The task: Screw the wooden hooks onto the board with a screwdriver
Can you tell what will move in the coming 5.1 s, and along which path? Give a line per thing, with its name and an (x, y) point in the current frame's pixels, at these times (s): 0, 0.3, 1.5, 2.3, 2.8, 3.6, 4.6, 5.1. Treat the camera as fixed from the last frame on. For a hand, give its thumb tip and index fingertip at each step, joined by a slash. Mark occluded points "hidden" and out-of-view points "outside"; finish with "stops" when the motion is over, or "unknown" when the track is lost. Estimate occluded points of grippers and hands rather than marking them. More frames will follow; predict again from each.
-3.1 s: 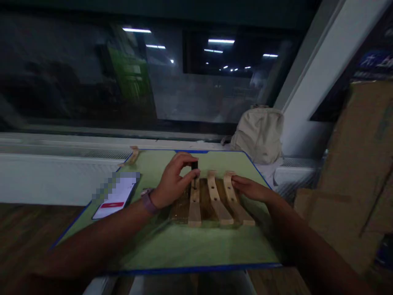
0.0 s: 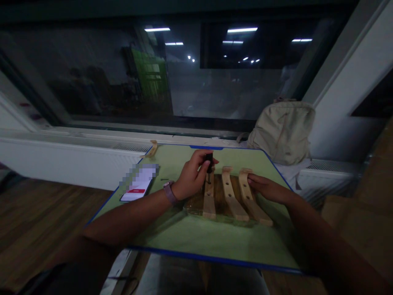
black-handled screwdriver: (209, 166) (198, 151) (181, 176) (182, 170) (190, 174) (199, 195) (201, 198) (204, 199)
small dark screw: (209, 183) (203, 183) hidden hidden hidden (189, 174) stops
left hand: (210, 162)/(212, 154) (199, 142)/(196, 133) (182, 182)/(180, 181) (188, 172)/(188, 169) (204, 178)/(201, 175) (205, 192)/(210, 193) (208, 194)/(210, 197) (207, 196)/(211, 197)
right hand: (243, 182)/(237, 182) (244, 181)/(240, 187) (245, 181)/(240, 184) (244, 181)/(236, 182) (244, 182)/(239, 186) (246, 183)/(241, 189) (248, 184)/(243, 191) (246, 184)/(240, 188)

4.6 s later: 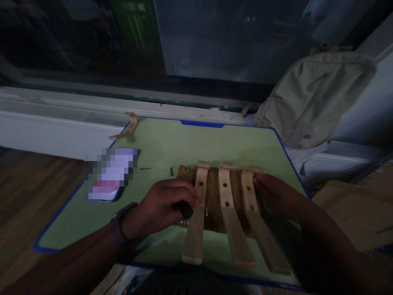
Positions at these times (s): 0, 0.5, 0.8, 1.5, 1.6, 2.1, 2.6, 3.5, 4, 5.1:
black-handled screwdriver: (185, 210) (191, 211) (186, 212) (176, 200) (169, 180) (164, 176) (180, 180) (167, 193) (177, 194) (194, 189)
left hand: (196, 203)/(198, 209) (195, 204)/(200, 209) (192, 205)/(197, 212) (187, 199)/(202, 193) (182, 191)/(195, 177) (176, 183)/(186, 163) (194, 184)/(189, 174) (171, 191)/(175, 188) (184, 198)/(188, 196) (193, 189)/(203, 168)
right hand: (251, 180)/(243, 184) (250, 180)/(239, 181) (250, 180)/(241, 184) (251, 179)/(239, 181) (251, 179)/(239, 182) (248, 177)/(238, 173) (247, 177)/(236, 172) (248, 175)/(237, 174) (249, 176)/(238, 177) (249, 177)/(238, 173)

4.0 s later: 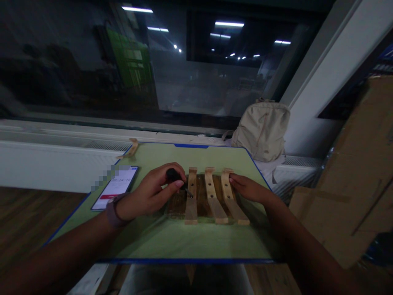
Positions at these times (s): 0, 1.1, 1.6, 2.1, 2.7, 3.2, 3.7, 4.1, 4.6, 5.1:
black-handled screwdriver: (178, 180) (188, 177) (190, 176) (187, 176) (187, 179) (187, 178) (183, 179) stops
left hand: (182, 182)/(185, 182) (188, 180)/(193, 163) (190, 175)/(193, 155) (189, 175)/(191, 163) (183, 172)/(192, 164) (186, 174)/(188, 167) (187, 176)/(188, 170) (184, 177)/(190, 169) (188, 179)/(188, 175) (189, 181)/(185, 172)

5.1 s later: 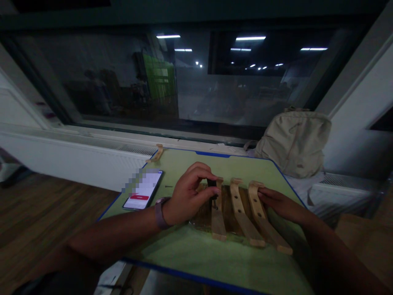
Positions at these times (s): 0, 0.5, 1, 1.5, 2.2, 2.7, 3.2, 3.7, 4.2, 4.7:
small dark screw: (216, 208) (217, 207) (217, 208) (217, 208) (224, 208) stops
left hand: (220, 192)/(217, 182) (218, 189)/(218, 179) (218, 191)/(220, 181) (214, 182)/(219, 176) (213, 185)/(217, 176) (216, 190)/(221, 181) (219, 193)/(222, 183) (215, 191)/(221, 184) (213, 187)/(218, 184) (215, 189)/(217, 187)

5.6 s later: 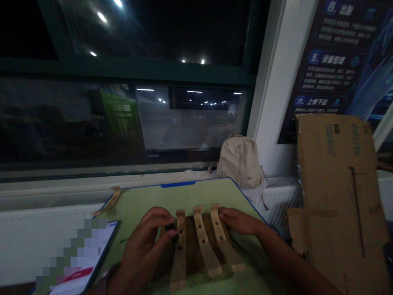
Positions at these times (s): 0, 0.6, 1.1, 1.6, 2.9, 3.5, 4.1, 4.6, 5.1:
left hand: (172, 229)/(173, 225) (173, 222)/(176, 213) (177, 230)/(178, 219) (175, 231)/(180, 223) (175, 230)/(183, 217) (177, 231)/(177, 222) (173, 226)/(178, 213) (169, 228)/(180, 210) (171, 224)/(182, 214)
right hand: (216, 214)/(213, 223) (216, 216)/(216, 224) (217, 216)/(219, 226) stops

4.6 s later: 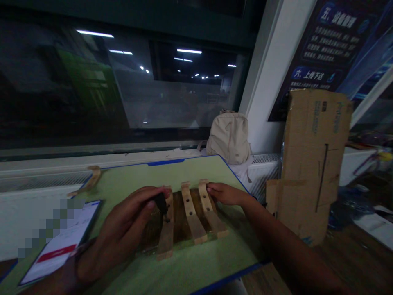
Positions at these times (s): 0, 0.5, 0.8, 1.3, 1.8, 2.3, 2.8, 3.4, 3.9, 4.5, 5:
black-handled screwdriver: (162, 205) (160, 205) (159, 204) (158, 209) (161, 205) (155, 210) (158, 208) (154, 208) (156, 207) (160, 210) (160, 212)
small dark screw: (168, 220) (167, 221) (167, 220) (167, 221) (168, 219) (161, 223) (164, 222) (163, 223) (158, 225) (163, 222) (165, 221)
left hand: (153, 205)/(164, 187) (155, 201)/(166, 191) (156, 199)/(161, 191) (155, 203)/(159, 196) (158, 212)/(160, 201) (159, 208)/(162, 199) (158, 210)/(162, 202) (156, 203)/(154, 200) (156, 208)/(159, 197) (158, 211)/(167, 201) (155, 211)/(167, 203)
right hand: (205, 190)/(208, 197) (206, 190)/(207, 197) (206, 190)/(208, 197) (205, 190)/(209, 197) (207, 191)/(205, 195) (208, 194)/(200, 195) (208, 194)/(201, 197) (206, 197)/(198, 196) (205, 196)/(196, 194) (206, 196)/(198, 196) (207, 197)/(200, 197)

